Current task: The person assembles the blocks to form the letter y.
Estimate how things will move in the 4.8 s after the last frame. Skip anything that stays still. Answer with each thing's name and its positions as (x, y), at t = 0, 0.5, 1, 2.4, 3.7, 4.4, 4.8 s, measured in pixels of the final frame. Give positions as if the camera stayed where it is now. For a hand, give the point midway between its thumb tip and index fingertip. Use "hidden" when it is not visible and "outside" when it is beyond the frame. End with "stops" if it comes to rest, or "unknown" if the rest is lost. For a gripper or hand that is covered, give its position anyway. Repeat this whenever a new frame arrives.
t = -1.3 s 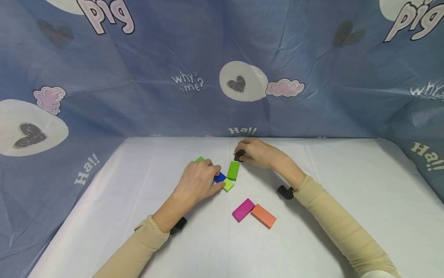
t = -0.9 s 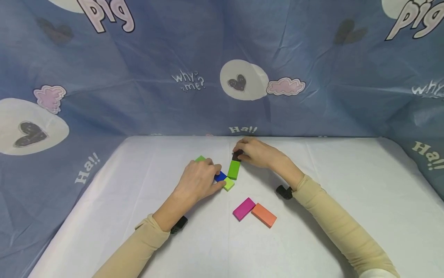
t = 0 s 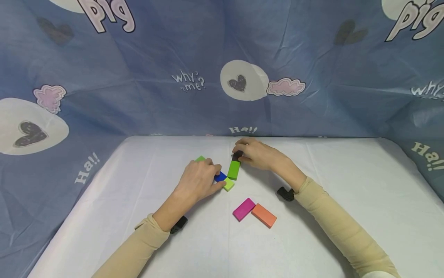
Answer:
magenta block: (244, 209) (244, 209) (244, 209) (242, 209) (243, 206) (239, 196) (238, 194)
right hand: (232, 157) (234, 169) (235, 192) (238, 213) (241, 210) (239, 200) (236, 200)

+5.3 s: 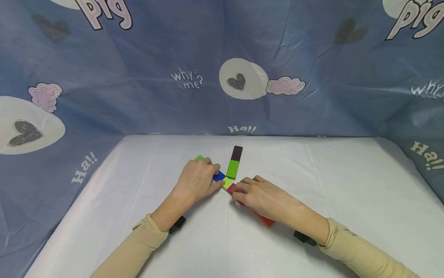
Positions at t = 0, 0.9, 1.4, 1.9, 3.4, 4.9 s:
orange block: (264, 219) (262, 214) (265, 218) (260, 217) (255, 211) (254, 210)
right hand: (234, 200) (252, 219) (259, 223) (255, 221) (252, 216) (255, 216)

